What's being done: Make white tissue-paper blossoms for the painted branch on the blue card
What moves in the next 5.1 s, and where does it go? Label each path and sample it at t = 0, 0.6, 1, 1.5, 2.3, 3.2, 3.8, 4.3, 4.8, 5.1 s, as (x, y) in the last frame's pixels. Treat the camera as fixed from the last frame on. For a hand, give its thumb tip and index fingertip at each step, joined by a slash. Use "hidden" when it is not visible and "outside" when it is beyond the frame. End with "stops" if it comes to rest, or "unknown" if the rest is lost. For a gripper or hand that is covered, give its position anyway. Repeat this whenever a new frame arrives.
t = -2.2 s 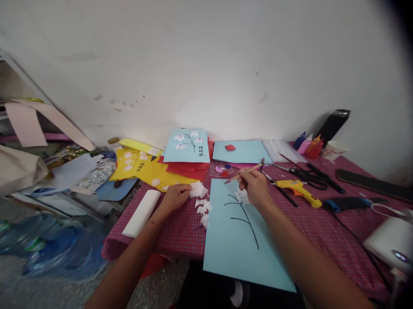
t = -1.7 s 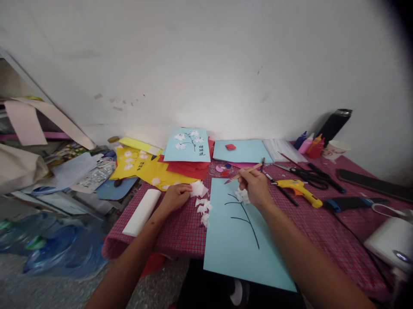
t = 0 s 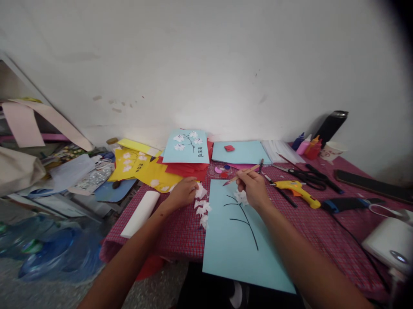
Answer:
left hand: (194, 190)/(199, 192) (191, 184)/(193, 184) (191, 183)/(193, 183) (193, 182)/(192, 182) (185, 180)/(185, 181) (217, 180)/(215, 172) stops

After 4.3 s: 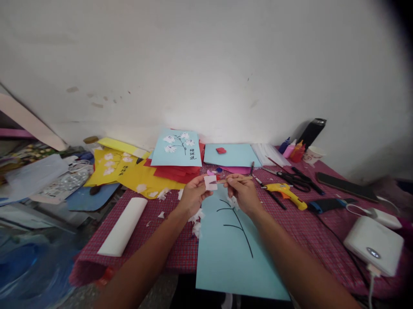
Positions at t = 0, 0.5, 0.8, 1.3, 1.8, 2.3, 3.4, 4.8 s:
wooden pencil-like stick with red tip: (230, 180) (231, 180) (231, 180) (233, 180) (232, 180) (232, 180) (228, 184) (223, 191)
small white tissue piece: (210, 183) (211, 183) (210, 183) (213, 188) (213, 188) (215, 191) (202, 214) (209, 221)
left hand: (211, 184)/(209, 175) (210, 184)/(208, 176) (211, 185)/(208, 176) (214, 188)/(214, 177) (214, 187)/(213, 178) (216, 189)/(215, 180) (193, 221)/(203, 211) (191, 193)/(193, 196)
right hand: (230, 178)/(228, 179) (228, 179)/(228, 180) (227, 180)/(227, 182) (227, 179)/(226, 185) (226, 180)/(226, 185) (225, 180)/(225, 185) (230, 180)/(227, 184) (223, 187)/(222, 194)

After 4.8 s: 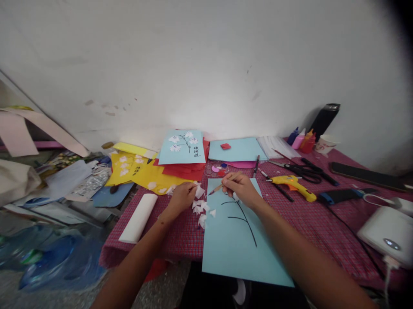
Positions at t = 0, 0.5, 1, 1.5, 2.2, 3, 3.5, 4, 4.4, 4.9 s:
wooden pencil-like stick with red tip: (224, 185) (224, 184) (235, 172) (232, 173) stops
small white tissue piece: hidden (192, 180) (209, 173) (211, 177) (213, 175) (215, 178) (215, 178) (218, 182) stops
left hand: (196, 188)/(198, 191) (190, 180)/(191, 183) (211, 175)/(208, 173) (211, 177)/(210, 175) (212, 178)/(212, 174) (214, 179)/(212, 176) (214, 178)/(214, 176) (218, 182)/(218, 180) stops
right hand: (224, 181)/(224, 187) (223, 180)/(223, 185) (235, 169)/(232, 171) (230, 171)/(228, 174) (233, 169)/(231, 173) (230, 171)/(228, 174) (229, 174)/(227, 173) (228, 173)/(229, 180) (228, 176)/(226, 174) (227, 175)/(226, 177)

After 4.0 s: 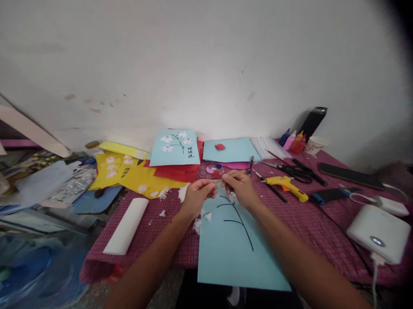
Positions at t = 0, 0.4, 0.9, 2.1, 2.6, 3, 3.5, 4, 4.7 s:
small white tissue piece: (214, 184) (214, 184) (214, 184) (200, 210) stops
left hand: (214, 184)/(214, 182) (212, 184)/(213, 183) (212, 184)/(214, 184) (187, 203)/(191, 203) (187, 199)/(191, 199) (192, 189)/(194, 189) (188, 185)/(189, 190) (194, 186)/(193, 189) (189, 173)/(189, 175)

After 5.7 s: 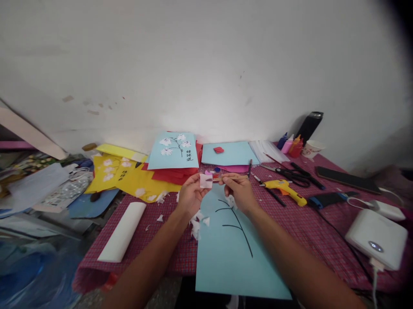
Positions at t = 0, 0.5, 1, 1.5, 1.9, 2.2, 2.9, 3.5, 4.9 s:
small white tissue piece: (206, 180) (207, 181) (209, 184) (209, 184) (211, 186) (209, 185) (213, 188) (215, 187) (211, 187)
left hand: (204, 184)/(202, 175) (208, 184)/(206, 175) (209, 183)/(207, 175) (208, 186)/(207, 174) (210, 185)/(209, 175) (209, 184)/(208, 176) (211, 186)/(212, 180) stops
right hand: (225, 178)/(223, 178) (225, 178)/(225, 179) (223, 180)/(223, 181) (224, 179)/(223, 181) (224, 180)/(222, 181) (223, 179)/(221, 184) (222, 180)/(222, 185) (222, 183)/(221, 180) (215, 188)/(215, 186)

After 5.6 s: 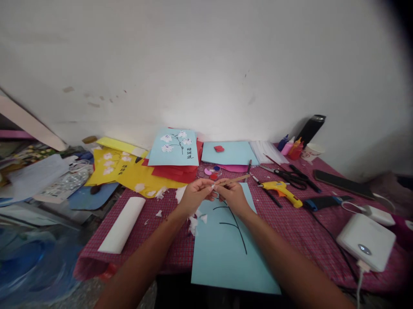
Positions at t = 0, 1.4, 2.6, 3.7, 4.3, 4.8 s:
wooden pencil-like stick with red tip: (233, 180) (239, 175) (232, 179) (232, 179) (240, 173) (232, 176)
small white tissue piece: (214, 186) (203, 190) hidden hidden hidden hidden
left hand: (213, 188)/(213, 184) (202, 191)/(204, 188) (182, 201)/(184, 202) (176, 190)/(179, 191) (209, 178)/(209, 175) (210, 183)/(210, 180)
right hand: (216, 187)/(215, 187) (234, 173)/(232, 179) (227, 177)/(225, 182) (225, 178)/(224, 184) (233, 173)/(229, 176) (228, 175)/(224, 178)

